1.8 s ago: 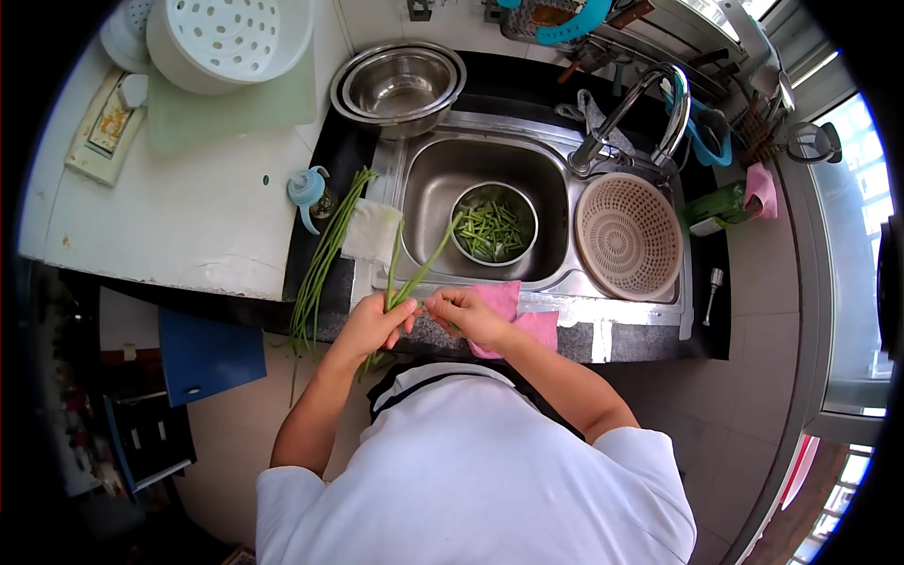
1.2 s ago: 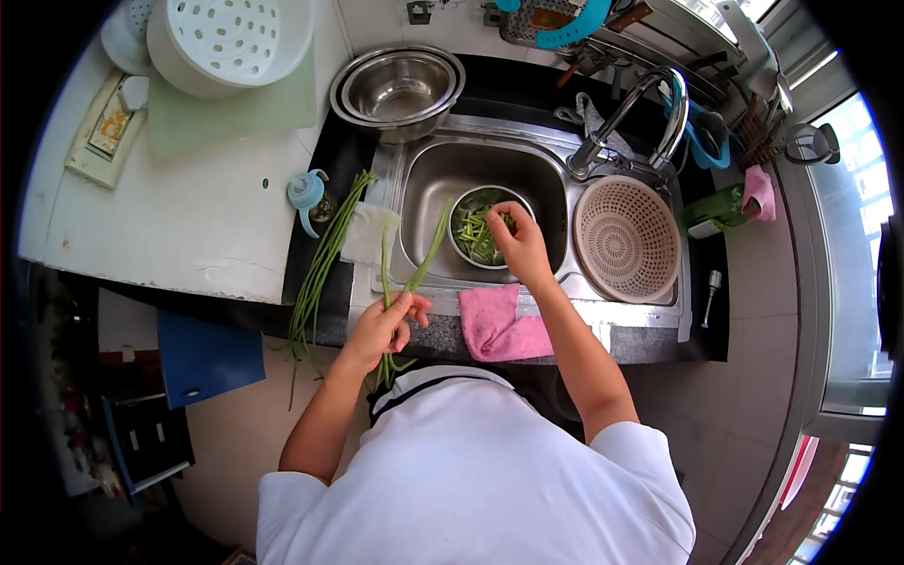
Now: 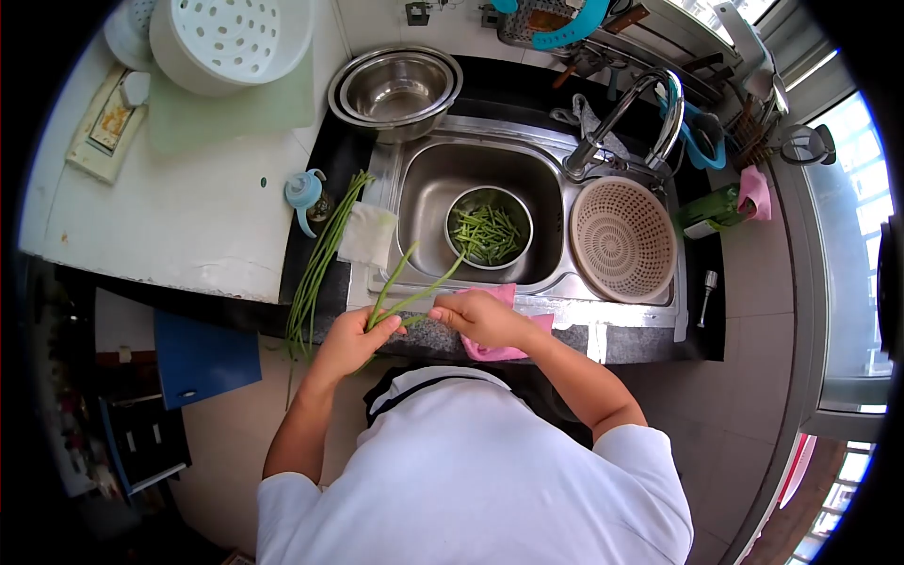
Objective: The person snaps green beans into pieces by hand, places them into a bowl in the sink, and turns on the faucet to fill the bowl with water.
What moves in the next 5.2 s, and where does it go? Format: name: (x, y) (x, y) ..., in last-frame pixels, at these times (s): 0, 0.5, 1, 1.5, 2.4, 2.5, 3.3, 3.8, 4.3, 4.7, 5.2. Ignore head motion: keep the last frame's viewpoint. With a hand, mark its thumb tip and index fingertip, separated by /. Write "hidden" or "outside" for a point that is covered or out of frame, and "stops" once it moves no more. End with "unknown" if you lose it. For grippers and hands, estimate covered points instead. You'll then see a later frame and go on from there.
small bunch of long green beans: (381, 316) (392, 330) (382, 329) (394, 319) (380, 322) (381, 326) (383, 321) (393, 321) (396, 335) (398, 311) (386, 311)
left hand: (398, 319)/(397, 333) (404, 339)/(401, 351) (399, 334)/(402, 346) (409, 337)/(406, 350) (396, 328)/(397, 346) (395, 331)/(396, 352) (402, 323)/(402, 333) (406, 324)/(405, 331) (410, 347)/(406, 355) (410, 317)/(411, 325) (399, 310)/(412, 319)
right hand: (432, 327)/(449, 324) (437, 326)/(446, 334) (469, 263)/(466, 278) (426, 331)/(441, 342) (485, 254)/(478, 271) (474, 263)/(469, 277) (439, 289)/(445, 314) (428, 270)/(425, 292) (424, 342)/(432, 356) (437, 268)/(437, 286) (473, 225)/(475, 215)

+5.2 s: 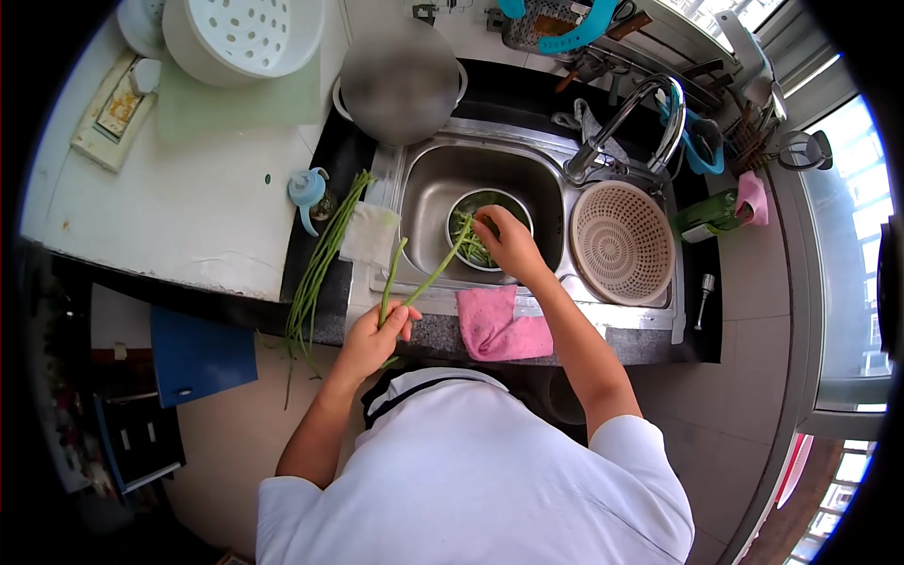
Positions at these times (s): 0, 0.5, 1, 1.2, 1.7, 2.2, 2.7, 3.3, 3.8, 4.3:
small bunch of long green beans: (391, 309) (377, 311) (400, 328) (383, 316) (402, 329) (409, 342) (408, 336) (410, 313) (416, 332) (399, 309)
left hand: (404, 309)/(416, 318) (389, 319)/(392, 329) (413, 341)/(411, 356) (403, 324)/(406, 341) (413, 337)/(412, 353) (414, 348)/(410, 363) (417, 346)/(415, 365) (415, 320)/(413, 340) (424, 345)/(416, 362) (414, 320)/(415, 339)
right hand: (477, 225)/(479, 216) (453, 312)/(465, 304) (441, 320)/(449, 327) (452, 282)/(457, 303) (433, 333)/(450, 345) (461, 270)/(463, 287) (494, 231)/(489, 250) (452, 260)/(459, 278) (439, 315)/(441, 325) (452, 251)/(451, 271)

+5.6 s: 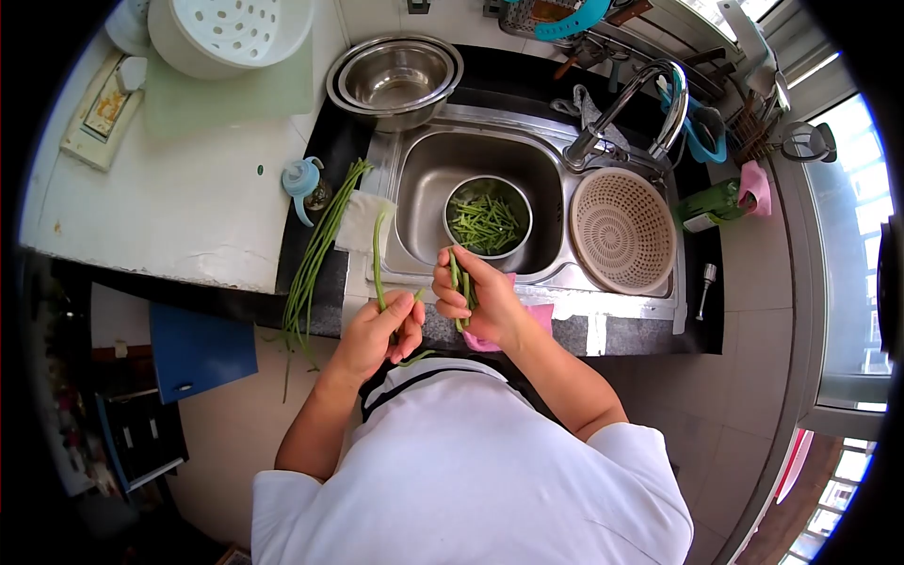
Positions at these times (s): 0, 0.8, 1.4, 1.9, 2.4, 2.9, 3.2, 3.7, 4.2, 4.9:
small bunch of long green beans: (384, 302) (400, 302) (411, 321) (364, 308) (375, 253) (384, 244) (394, 254) (412, 290) (427, 330) (433, 312)
left hand: (405, 292)/(417, 322) (431, 311)/(416, 300) (425, 313)/(417, 305) (414, 318)/(402, 310) (404, 253)/(398, 248) (401, 249)/(402, 238) (393, 260)/(410, 262) (406, 300)/(405, 305) (421, 329)/(417, 338) (426, 332)/(423, 336)
right hand: (458, 249)/(447, 263) (458, 257)/(457, 271) (454, 268)/(448, 281) (467, 253)/(455, 275) (492, 242)/(483, 263) (540, 171)/(531, 177) (509, 180)/(507, 174) (454, 262)/(461, 287) (433, 332)/(446, 329) (434, 327)/(439, 336)

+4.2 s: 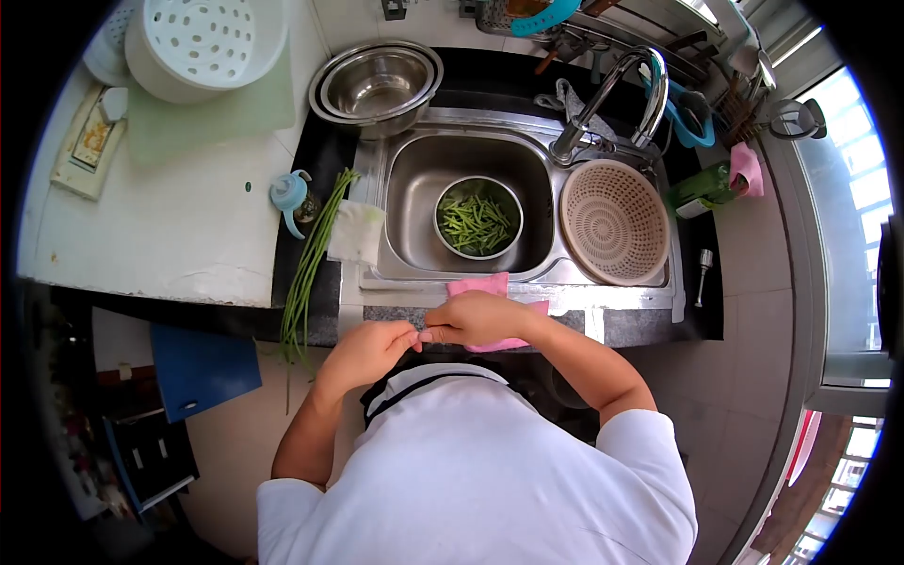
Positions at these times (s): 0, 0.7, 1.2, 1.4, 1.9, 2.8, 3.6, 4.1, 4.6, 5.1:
small bunch of long green beans: (420, 335) (423, 317) (426, 303) (444, 337) (412, 319) (405, 306) (384, 320) (396, 319) (445, 291) (421, 288)
left hand: (413, 335)/(411, 343) (418, 337)/(416, 341) (421, 316)/(417, 325) (438, 347)/(434, 356) (406, 329)/(405, 331) (404, 317)/(402, 313) (385, 281)/(398, 297) (367, 244)/(381, 254) (404, 267)/(417, 279) (407, 256)/(415, 265)
right hand: (424, 336)/(439, 333) (426, 331)/(432, 340) (457, 243)/(453, 268) (492, 211)/(498, 220) (435, 303)/(449, 315) (432, 292)/(433, 311) (415, 269)/(414, 261) (392, 298)/(388, 296) (451, 226)/(447, 233) (423, 311)/(427, 300)

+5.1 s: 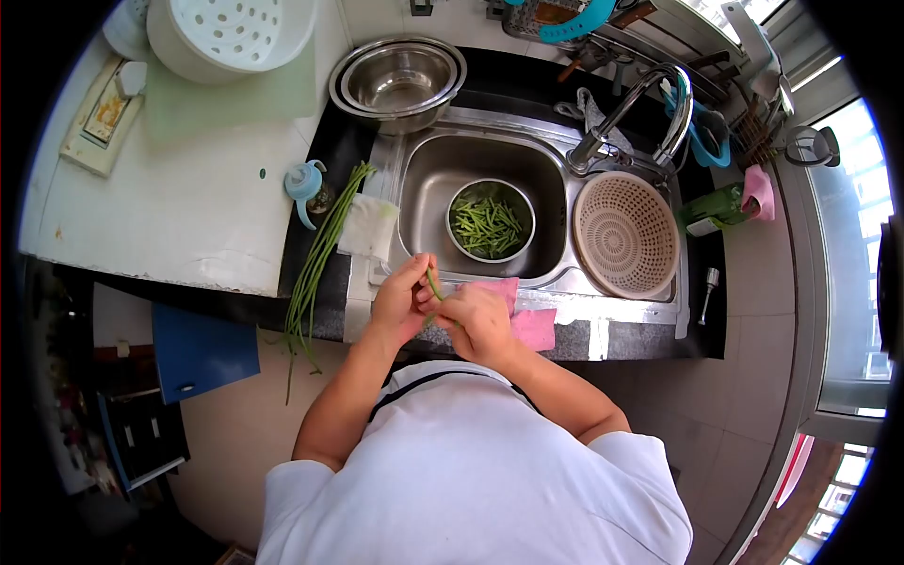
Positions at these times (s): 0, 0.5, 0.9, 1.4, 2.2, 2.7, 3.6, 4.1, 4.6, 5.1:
long green bean: hidden hidden hidden (313, 251) (449, 276) (475, 269) (446, 269) (451, 271) (467, 295) (443, 282)
left hand: (422, 256)/(430, 266) (408, 190)/(398, 181) (334, 243)/(318, 228) (320, 228)/(312, 230) (428, 195)/(442, 184) (427, 238)/(441, 232) (406, 204)/(421, 210) (457, 254)/(457, 248) (443, 240)/(449, 250) (426, 222)/(433, 233)
right hand: (436, 313)/(443, 303) (530, 203)/(538, 197) (494, 252)/(493, 251) (485, 255)/(482, 252) (431, 249)/(422, 248) (519, 186)/(502, 203) (434, 269)/(429, 274) (471, 207)/(464, 219) (462, 279)/(466, 265) (444, 284)/(444, 281)

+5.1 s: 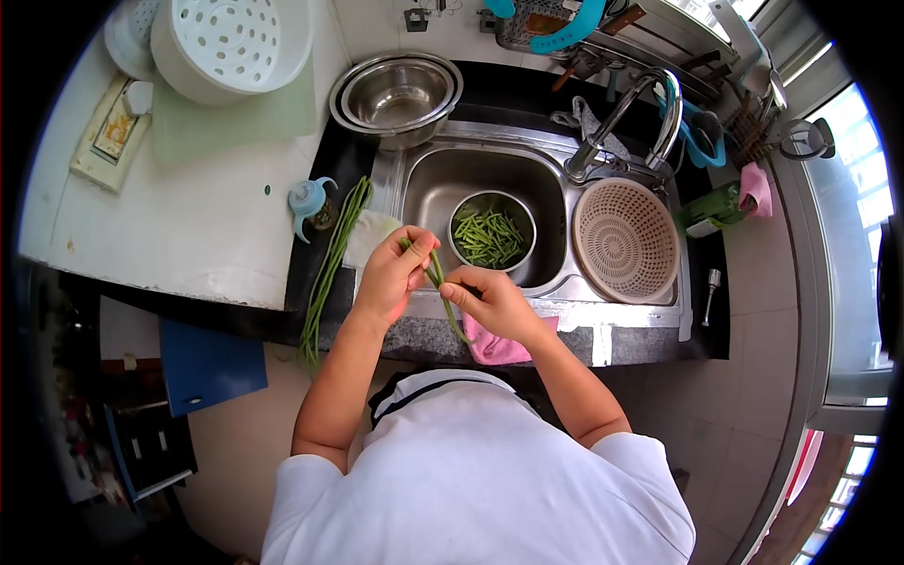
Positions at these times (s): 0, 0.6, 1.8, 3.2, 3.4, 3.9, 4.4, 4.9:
long green bean: (444, 292) (465, 287) hidden hidden hidden hidden hidden hidden
long green bean: hidden hidden hidden (457, 282) (479, 285) (451, 317) (467, 289) (469, 297)
left hand: (426, 235)/(433, 245) (424, 257)/(423, 263) (454, 187)/(449, 195) (424, 232)/(439, 230) (431, 251)/(440, 250) (407, 227)/(420, 238) (421, 244)/(430, 247) (466, 274)/(469, 279)
right hand: (445, 293)/(445, 292) (505, 221)/(497, 237) (536, 200)/(532, 200) (462, 242)/(455, 258) (529, 206)/(513, 220) (481, 280)/(478, 274) (476, 242)/(467, 253) (495, 219)/(482, 229)

